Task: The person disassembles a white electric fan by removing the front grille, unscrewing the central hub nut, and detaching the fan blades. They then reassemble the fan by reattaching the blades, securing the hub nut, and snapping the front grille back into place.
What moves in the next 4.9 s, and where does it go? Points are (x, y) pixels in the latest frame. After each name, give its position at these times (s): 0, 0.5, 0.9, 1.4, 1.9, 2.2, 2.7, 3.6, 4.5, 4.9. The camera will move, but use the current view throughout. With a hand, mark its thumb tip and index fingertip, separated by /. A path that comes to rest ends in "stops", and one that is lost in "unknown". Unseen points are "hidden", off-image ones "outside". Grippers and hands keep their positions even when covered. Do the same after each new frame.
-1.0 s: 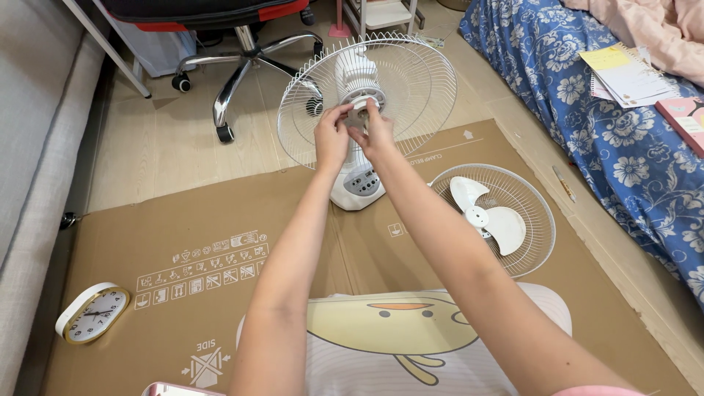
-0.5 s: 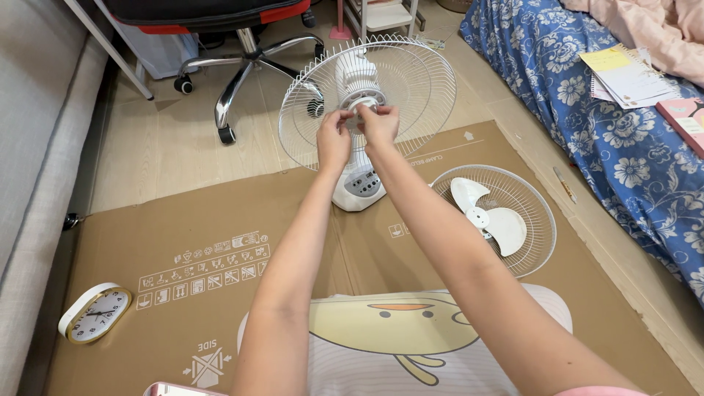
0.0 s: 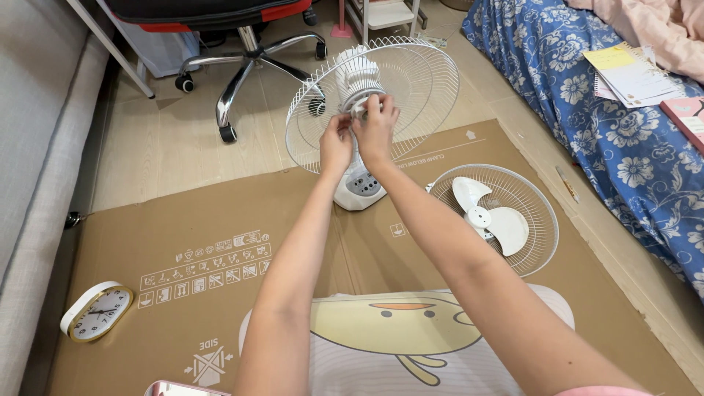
left hand: (346, 130)/(347, 117) (346, 121)/(349, 103) (354, 124)/(349, 102) (356, 120)/(358, 100) (353, 124)/(360, 97) (353, 122)/(359, 97) (353, 128)/(359, 97) (350, 123)/(355, 95) (352, 121)/(355, 88) (352, 123)/(355, 86)
right hand: (357, 123)/(365, 106) (355, 116)/(374, 99) (363, 103)/(376, 112) (363, 104)/(377, 113) (358, 115)/(377, 99) (354, 116)/(382, 103) (369, 100)/(376, 112) (356, 121)/(373, 109) (359, 124)/(375, 94) (356, 127)/(374, 94)

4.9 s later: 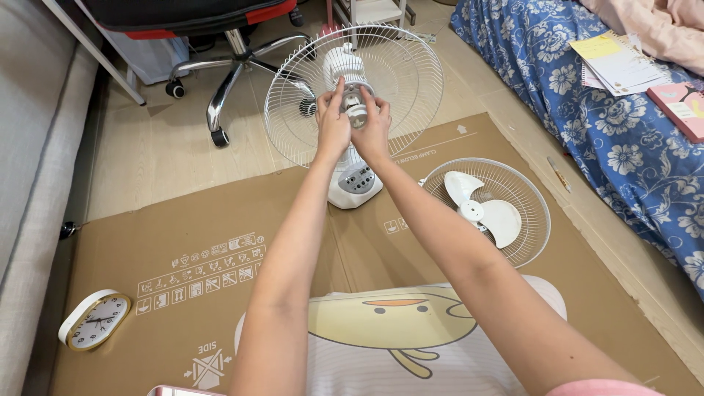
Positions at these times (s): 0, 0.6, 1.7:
white plastic ring nut: (356, 112) (357, 121) (380, 146)
left hand: (342, 118)/(343, 81) (342, 123)/(339, 84) (360, 146)/(353, 121)
right hand: (346, 122)/(363, 88) (347, 130)/(365, 96) (366, 149)/(392, 118)

